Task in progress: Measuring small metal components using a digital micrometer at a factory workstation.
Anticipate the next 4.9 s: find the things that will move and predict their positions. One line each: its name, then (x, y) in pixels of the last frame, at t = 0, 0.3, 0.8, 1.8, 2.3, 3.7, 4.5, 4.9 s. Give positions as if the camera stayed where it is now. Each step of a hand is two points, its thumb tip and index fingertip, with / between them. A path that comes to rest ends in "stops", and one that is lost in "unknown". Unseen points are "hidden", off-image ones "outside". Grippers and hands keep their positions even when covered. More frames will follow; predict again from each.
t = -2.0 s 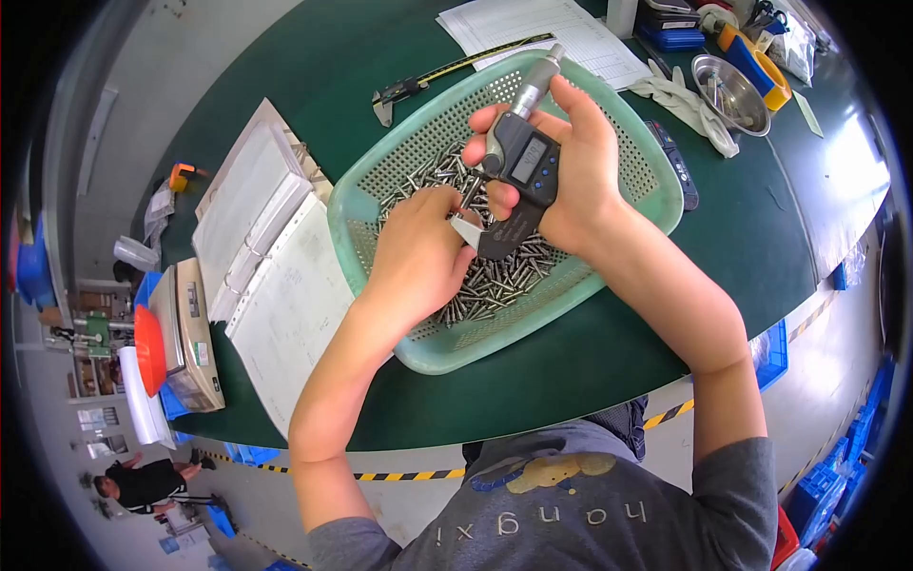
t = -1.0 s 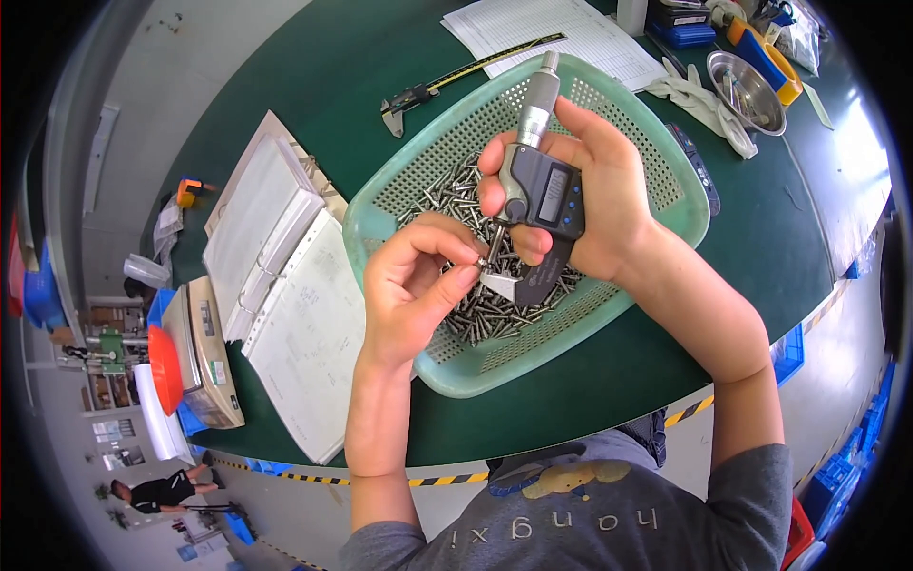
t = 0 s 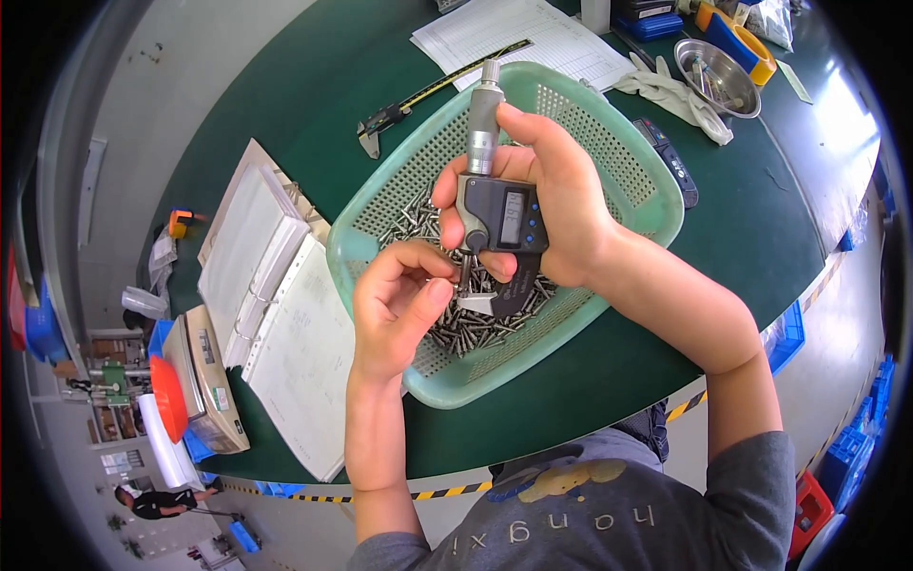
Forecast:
digital micrometer: (496, 208) (495, 201) (503, 184) (502, 191) (502, 194) (506, 181) stops
left hand: (448, 288)/(442, 268) (439, 272)/(433, 259) (455, 281)/(445, 268) (419, 259)/(424, 248) (428, 260)/(425, 251) (456, 278)/(445, 273) (418, 249)/(422, 227) (426, 255)/(430, 241)
right hand: (510, 101)/(448, 196) (507, 102)/(443, 183) (527, 94)/(456, 162) unknown

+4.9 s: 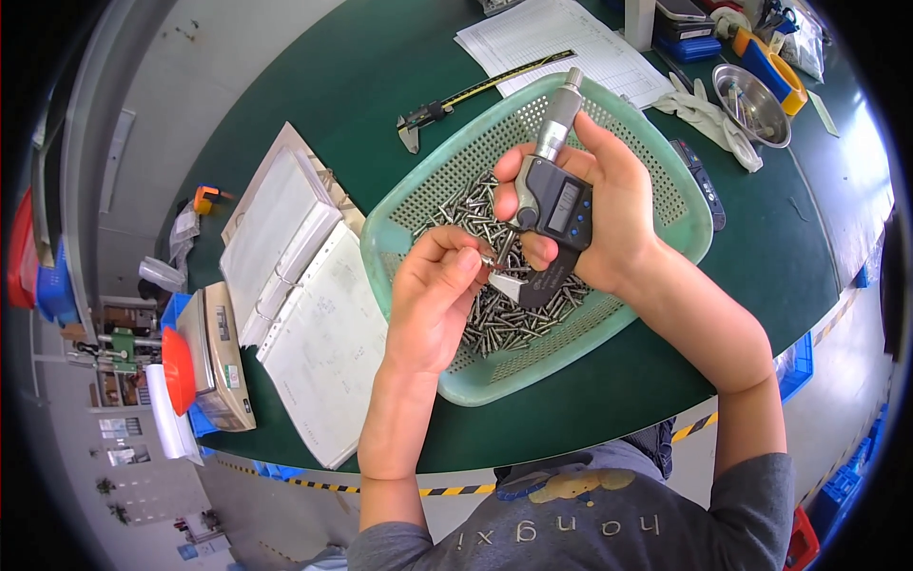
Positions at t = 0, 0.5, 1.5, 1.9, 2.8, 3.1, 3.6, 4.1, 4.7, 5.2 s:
left hand: (465, 255)/(469, 241) (471, 266)/(465, 242) (473, 270)/(472, 247) (444, 249)/(443, 234) (460, 263)/(464, 240) (470, 273)/(466, 243) (470, 274)/(472, 250) (471, 273)/(472, 244) (476, 274)/(475, 242) (478, 278)/(481, 248)
right hand: (580, 112)/(509, 169) (577, 117)/(509, 170) (573, 105)/(502, 179) (587, 108)/(510, 150) (575, 114)/(506, 167) (574, 115)/(504, 170) stops

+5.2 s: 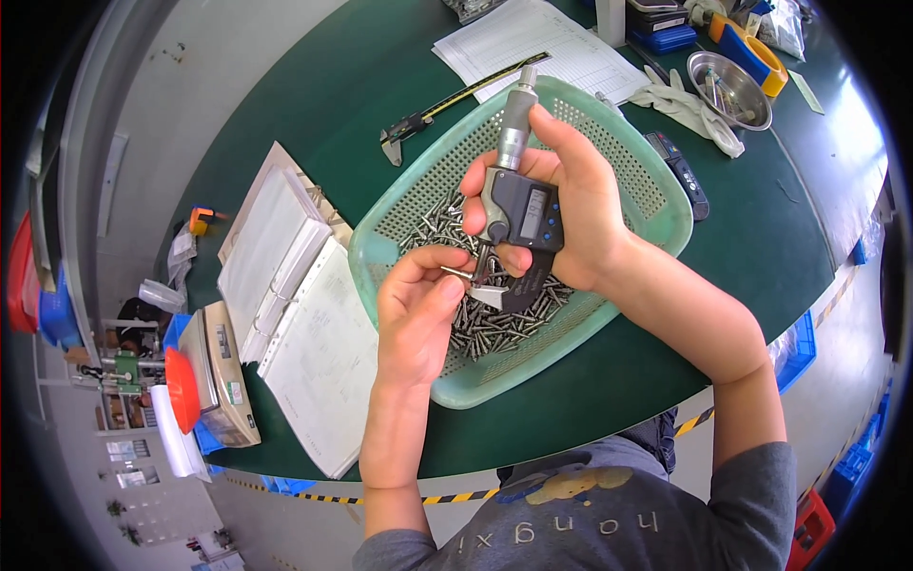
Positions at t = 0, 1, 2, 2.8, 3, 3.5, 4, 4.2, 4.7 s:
digital micrometer: (518, 206) (524, 189) (518, 208) (509, 215) (519, 192) (529, 181) (556, 180) (567, 172) (533, 187)
left hand: (458, 284)/(459, 253) (484, 265)/(483, 253) (466, 290)/(463, 273) (466, 296)/(461, 280) (420, 264)/(416, 249) (507, 283)/(509, 259) (544, 261)/(546, 239) (539, 268)/(539, 262) (448, 231)/(442, 216)
right hand: (541, 105)/(473, 183) (551, 107)/(480, 160) (536, 116)/(473, 187) (518, 116)/(460, 197) (539, 113)/(470, 170) (554, 99)/(479, 148) (567, 96)/(507, 133) (576, 95)/(526, 126) (558, 100)/(489, 153)

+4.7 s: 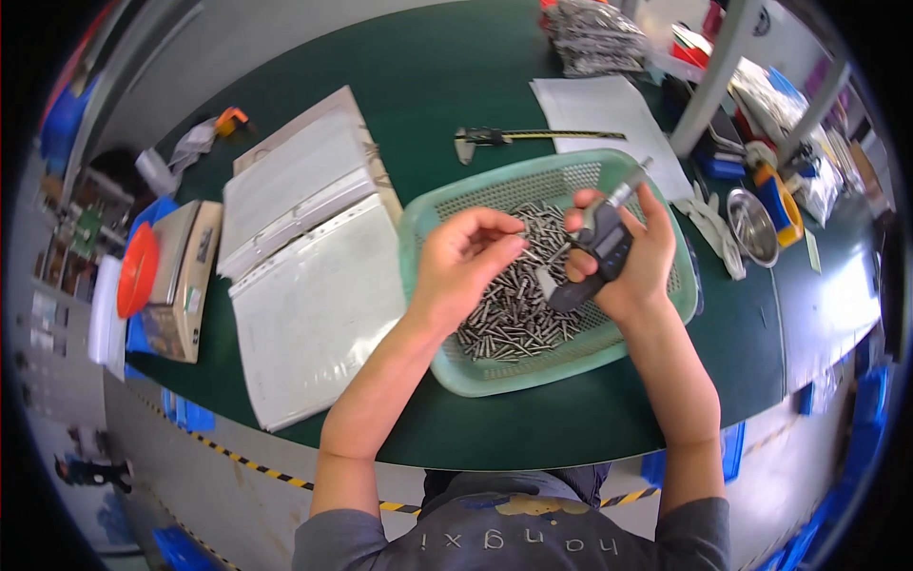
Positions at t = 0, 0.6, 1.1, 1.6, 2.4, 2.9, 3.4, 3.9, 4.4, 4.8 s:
small metal pin: hidden (523, 256) (520, 260) (525, 264) (513, 261) (514, 260) (531, 289) (528, 299) (526, 299) hidden
left hand: (521, 243)/(519, 228) (516, 266)/(516, 246) (514, 269)/(513, 250) (516, 275)/(517, 253) (507, 278)/(509, 252) (513, 268)/(516, 249) (524, 293)/(531, 278) (521, 304)/(530, 289) (518, 304)/(525, 289) (495, 267)/(500, 253)

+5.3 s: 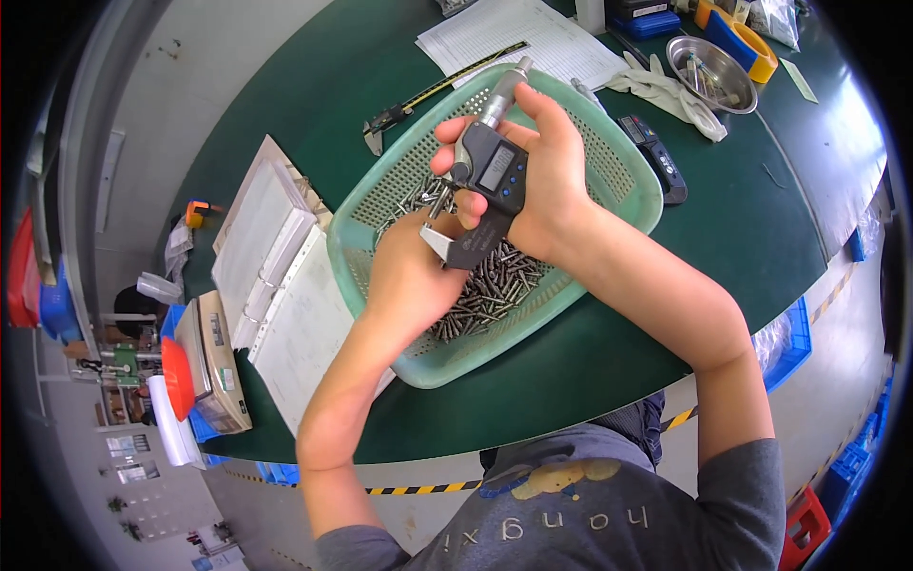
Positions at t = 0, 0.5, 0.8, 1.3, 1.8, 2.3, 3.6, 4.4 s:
digital micrometer: (488, 166) (489, 177) (489, 177) (482, 180) (486, 168) (484, 168) (483, 184) (477, 193)
small metal pin: hidden (418, 237) (425, 242) (426, 249) (391, 236) hidden hidden hidden
left hand: (460, 251)/(457, 235) (402, 241)/(415, 227) (411, 245)/(422, 235) (420, 255)/(426, 240) (390, 240)/(390, 231) (448, 263)/(445, 240) (420, 246)/(433, 252) (431, 256)/(440, 259)
right hand: (520, 89)/(446, 136) (513, 95)/(442, 152) (516, 95)/(441, 154) (507, 83)/(442, 159) (514, 90)/(436, 143) (517, 91)/(440, 142) (511, 91)/(436, 163) (481, 91)/(432, 182)

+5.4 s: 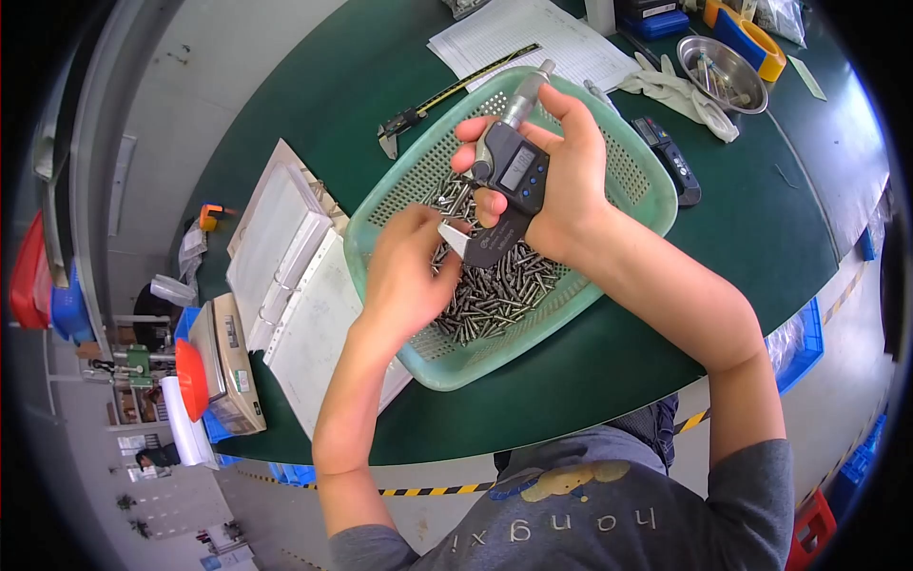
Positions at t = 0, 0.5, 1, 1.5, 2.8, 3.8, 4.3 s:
digital micrometer: (509, 167) (501, 168) (497, 171) (495, 187) (501, 170) (457, 160) (496, 183)
left hand: (447, 250)/(446, 224) (482, 232)/(481, 221) (463, 240)/(460, 223) (444, 264)/(431, 255) (411, 254)/(408, 241) (398, 227)/(401, 204) (435, 250)/(427, 225)
right hand: (543, 93)/(468, 136) (532, 94)/(461, 140) (528, 96)/(457, 142) (515, 103)/(448, 167) (513, 103)/(447, 146) (496, 97)/(434, 145) (521, 109)/(455, 157)

